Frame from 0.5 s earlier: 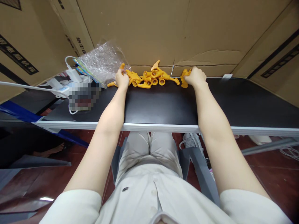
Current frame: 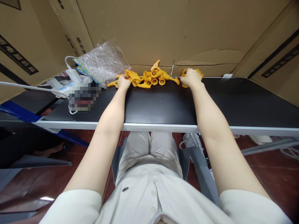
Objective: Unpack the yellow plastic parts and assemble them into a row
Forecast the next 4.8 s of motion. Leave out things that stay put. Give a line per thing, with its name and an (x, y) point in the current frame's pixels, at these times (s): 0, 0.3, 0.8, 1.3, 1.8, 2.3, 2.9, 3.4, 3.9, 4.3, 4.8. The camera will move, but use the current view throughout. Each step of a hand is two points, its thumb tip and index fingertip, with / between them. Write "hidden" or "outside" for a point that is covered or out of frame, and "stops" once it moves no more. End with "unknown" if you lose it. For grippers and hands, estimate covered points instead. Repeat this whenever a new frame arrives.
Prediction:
yellow corkscrew sleeve: hidden hidden hidden (136, 76) (136, 72) (140, 62) (165, 73) (164, 75) (163, 68) (162, 71) (165, 70)
yellow T-handle corkscrew: hidden hidden hidden hidden hidden (141, 51) (158, 59) (153, 66) (149, 65) (148, 70) (149, 71)
right hand: (182, 78)/(185, 74) (182, 76)/(184, 72) (186, 79)/(188, 74) (186, 80)/(188, 75) (180, 69)/(178, 68) (160, 69)/(160, 71) (158, 64)/(162, 73) (161, 77)/(162, 75) (162, 69)/(162, 68) (161, 72)/(159, 70) (161, 70)/(163, 67)

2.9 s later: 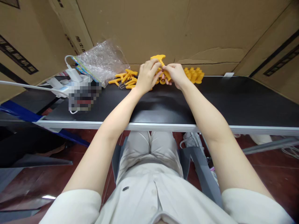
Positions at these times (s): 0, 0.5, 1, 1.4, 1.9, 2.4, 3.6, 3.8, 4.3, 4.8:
yellow corkscrew sleeve: (165, 72) (165, 74) (163, 67) (163, 70) (165, 69) (165, 70) (190, 56) (210, 58) (196, 82) (194, 81)
yellow T-handle corkscrew: (158, 58) (153, 65) (149, 64) (148, 69) (149, 70) (152, 76) (145, 72) (131, 65) (130, 72) (131, 73)
left hand: (160, 72)/(162, 66) (154, 73)/(157, 65) (151, 72)/(155, 64) (150, 75)/(153, 68) (150, 75)/(154, 69) (156, 78)/(155, 79) (146, 73)/(149, 70) (136, 67)/(136, 63) (133, 78)/(131, 71) (132, 80)/(132, 76)
right hand: (158, 63)/(162, 71) (161, 76)/(162, 74) (162, 68)/(162, 67) (162, 71)/(160, 69) (162, 68)/(163, 66) (168, 65)/(163, 66) (187, 57)/(187, 50) (196, 55)/(196, 56) (193, 80)/(201, 76) (195, 75)/(201, 73)

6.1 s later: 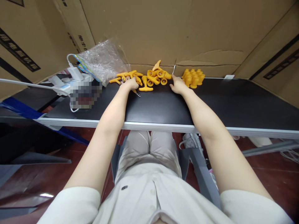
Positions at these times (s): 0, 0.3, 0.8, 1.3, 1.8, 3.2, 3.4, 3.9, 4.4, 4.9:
yellow corkscrew sleeve: (168, 76) (167, 77) (175, 60) (164, 75) (163, 78) hidden hidden hidden (201, 83) (201, 83)
yellow T-handle corkscrew: (175, 80) (174, 80) (163, 76) (148, 72) (150, 77) (125, 67) (126, 72) (129, 74) hidden hidden
yellow corkscrew sleeve: hidden hidden hidden hidden hidden hidden hidden hidden (160, 74) (161, 65)
yellow T-handle corkscrew: hidden hidden hidden hidden hidden (157, 65) (157, 65) (157, 65) (157, 65) (146, 64)
left hand: (137, 87)/(135, 77) (140, 82)/(140, 72) (157, 80)/(158, 69) (149, 78)/(152, 70) (150, 82)/(152, 76) (127, 72)/(130, 71) (130, 79)/(132, 76) (131, 80)/(130, 72) (132, 78)/(129, 72) (149, 75)/(150, 58)
right hand: (171, 85)/(171, 75) (172, 83)/(172, 78) (161, 67)/(166, 59) (156, 77)/(160, 76) (160, 81)/(160, 77) unknown

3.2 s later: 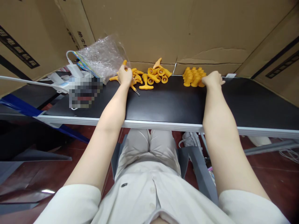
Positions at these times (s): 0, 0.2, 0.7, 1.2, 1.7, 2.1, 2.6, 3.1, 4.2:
yellow T-handle corkscrew: (125, 65) (126, 70) (129, 72) hidden hidden hidden hidden hidden hidden
yellow corkscrew sleeve: hidden hidden hidden (161, 72) (162, 63) (158, 73) (160, 69) (162, 72) (162, 74)
yellow T-handle corkscrew: (157, 63) (157, 63) (157, 63) (158, 63) (147, 62) (149, 73) (147, 65) (148, 70) (150, 73)
left hand: (127, 70)/(130, 69) (130, 77)/(133, 73) (131, 78)/(131, 69) (132, 76)/(129, 70) (149, 73)/(151, 56) (149, 76)/(151, 73) (148, 72)/(153, 63) (148, 76)/(152, 69) (149, 78)/(152, 73)

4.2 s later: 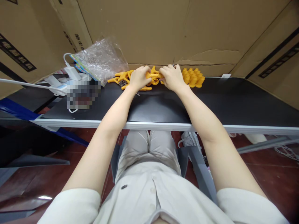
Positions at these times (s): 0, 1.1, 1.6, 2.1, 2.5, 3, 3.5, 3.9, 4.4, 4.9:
yellow corkscrew sleeve: (160, 75) (161, 75) (192, 81) (188, 83) (185, 84) hidden hidden hidden hidden hidden
yellow T-handle corkscrew: (148, 75) (149, 81) (138, 72) (123, 68) (126, 66) (128, 73) hidden hidden hidden hidden
left hand: (147, 79)/(150, 74) (149, 85)/(148, 84) (140, 75)/(142, 72) (135, 76)/(130, 64) (135, 79)/(133, 65) (134, 81)/(136, 75) (154, 87)/(156, 77) (149, 81)/(150, 77) (153, 74)/(154, 72) (150, 77)/(155, 72)
right hand: (160, 76)/(158, 75) (163, 75)/(159, 73) (185, 72)/(191, 76) unknown

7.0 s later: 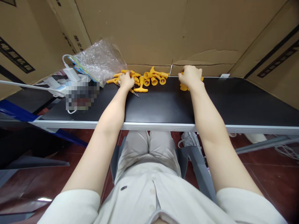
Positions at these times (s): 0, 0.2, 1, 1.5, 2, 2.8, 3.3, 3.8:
yellow corkscrew sleeve: (164, 75) (164, 75) (165, 75) (159, 75) (160, 74) (163, 75) (165, 75) (207, 65)
yellow T-handle corkscrew: hidden hidden hidden (151, 72) (150, 75) (151, 78) (150, 79) (129, 68)
left hand: (131, 79)/(131, 73) (131, 78)/(130, 70) (140, 81)/(140, 80) (154, 78)/(155, 78) (150, 79)/(153, 70) (152, 81)/(152, 76) (150, 83)/(152, 79) (132, 75)/(134, 69)
right hand: (180, 74)/(182, 73) (174, 75)/(176, 75) (166, 79)/(165, 76) (160, 78)/(155, 73) (161, 78)/(158, 75) (163, 77)/(161, 72) (166, 70)/(163, 69) (202, 69)/(208, 65)

